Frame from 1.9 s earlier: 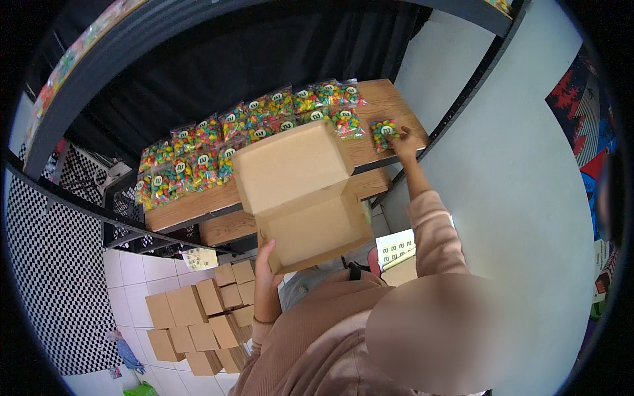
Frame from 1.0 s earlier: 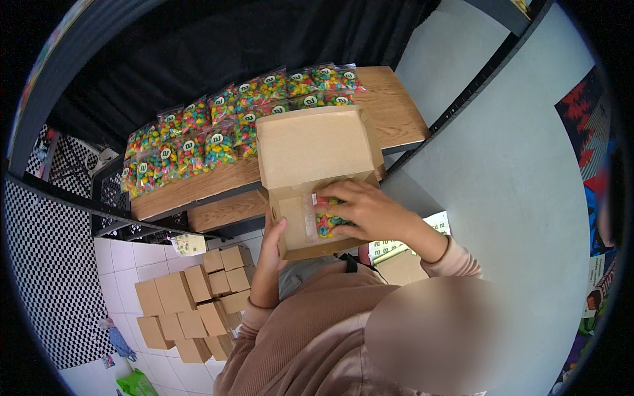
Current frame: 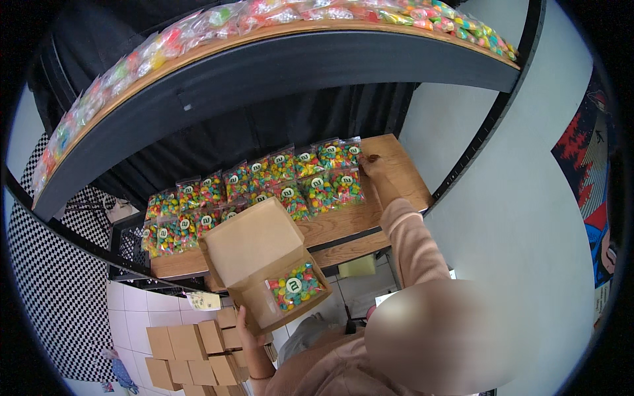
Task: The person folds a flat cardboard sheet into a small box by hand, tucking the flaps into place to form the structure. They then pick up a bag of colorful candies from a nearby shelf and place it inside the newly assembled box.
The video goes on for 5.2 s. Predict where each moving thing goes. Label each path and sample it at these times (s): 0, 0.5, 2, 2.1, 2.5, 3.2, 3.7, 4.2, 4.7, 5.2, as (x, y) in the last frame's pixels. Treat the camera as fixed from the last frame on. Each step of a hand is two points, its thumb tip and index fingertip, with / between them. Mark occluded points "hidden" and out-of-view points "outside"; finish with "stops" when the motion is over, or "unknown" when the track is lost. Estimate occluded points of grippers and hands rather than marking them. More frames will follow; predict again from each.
brown cardboard box with hinged lid: (266, 267) (285, 256) (302, 242) (302, 244) (308, 244) (310, 244) (283, 243) (226, 261) (260, 249) (264, 252)
clear bag of colorful candies: (293, 286) (312, 277) (342, 246) (343, 245) (346, 252) (356, 249) (322, 250) (262, 261) (300, 254) (307, 258)
clear bag of colorful candies: (351, 152) (390, 167) (305, 283) (304, 286) (306, 287) (303, 292) (293, 278) (242, 293) (271, 283) (276, 287)
left hand: (240, 306)/(248, 294) (254, 296)/(262, 285) (294, 286)/(276, 267) (295, 286)/(276, 267) (296, 288)/(278, 268) (296, 288)/(285, 268) (274, 289)/(261, 273) (224, 308)/(231, 291) (249, 296)/(255, 280) (254, 299)/(257, 281)
right hand: (359, 158)/(371, 157) (394, 184)/(389, 176) (315, 284)/(307, 260) (311, 289)/(301, 264) (308, 302)/(297, 277) (313, 296)/(301, 275) (318, 273)/(315, 251) (347, 183)/(363, 169) (354, 185)/(370, 171) (371, 179)/(380, 171)

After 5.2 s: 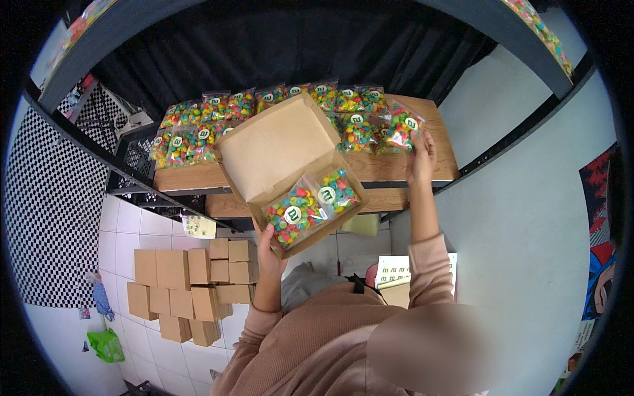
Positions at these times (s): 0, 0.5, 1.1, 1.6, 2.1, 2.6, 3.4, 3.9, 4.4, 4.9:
brown cardboard box with hinged lid: (289, 175) (294, 172) (303, 178) (291, 174) (252, 179) (243, 186) (410, 297) (411, 312) (422, 317) (422, 317)
clear bag of colorful candies: (294, 215) (299, 212) (305, 215) (291, 214) (259, 221) (247, 230) (384, 301) (381, 307) hidden hidden
clear bag of colorful candies: (404, 127) (347, 196) (361, 199) (336, 189) (294, 191) (280, 201) (429, 335) (438, 347) (446, 360) (446, 360)
clear bag of colorful candies: (384, 142) (384, 142) (384, 142) (384, 142) (384, 137) (405, 146) (451, 352) (423, 341) stops
left hand: (266, 224)/(272, 206) (273, 219)/(271, 200) (279, 221)/(283, 203) (265, 219)/(272, 204) (238, 229)/(247, 210) (224, 240)/(236, 222) (380, 292)/(386, 282) (383, 302)/(391, 289) (384, 317)/(399, 301) (377, 324)/(400, 305)
right hand: (413, 133)/(423, 129) (351, 193)/(349, 176) (336, 207)/(346, 170) (366, 175)/(381, 151) (389, 122)/(407, 123) (395, 149)/(406, 140) (446, 345)/(445, 339) (403, 324)/(406, 325) (391, 315)/(413, 310) (394, 316)/(409, 309)

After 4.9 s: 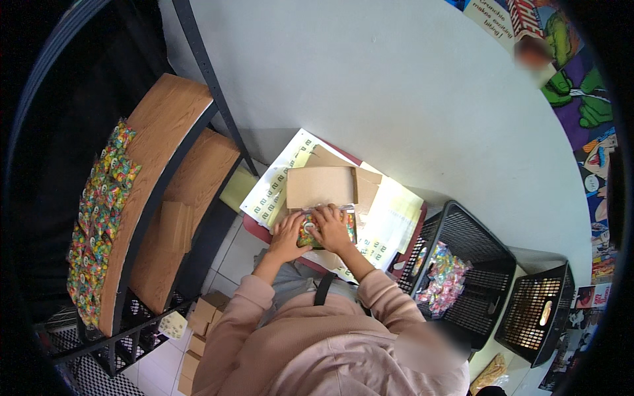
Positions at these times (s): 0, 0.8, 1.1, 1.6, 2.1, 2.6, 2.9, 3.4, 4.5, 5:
brown cardboard box with hinged lid: (322, 205) (322, 205) (322, 205) (322, 205) (322, 205) (322, 204) (323, 207) (328, 223) stops
clear bag of colorful candies: (310, 229) (312, 230) (315, 229) (320, 226) (328, 224) (328, 224) (328, 224) (328, 224) hidden hidden
left hand: (309, 248)/(304, 215) (312, 243)/(309, 215) (311, 242)/(308, 215) (320, 243)/(318, 214) (335, 256)/(339, 236) (287, 190)/(273, 182) (291, 195)/(285, 183) (284, 234)/(294, 216) (298, 235)/(299, 234) (295, 233)/(296, 234)
right hand: (309, 228)/(313, 209) (312, 234)/(316, 211) (310, 234)/(315, 211) (350, 217)/(349, 201) (337, 234)/(345, 211) (349, 219)/(355, 201) (355, 186)/(359, 175) (362, 229)/(359, 212) (356, 225)/(353, 228) (357, 225)/(352, 228)

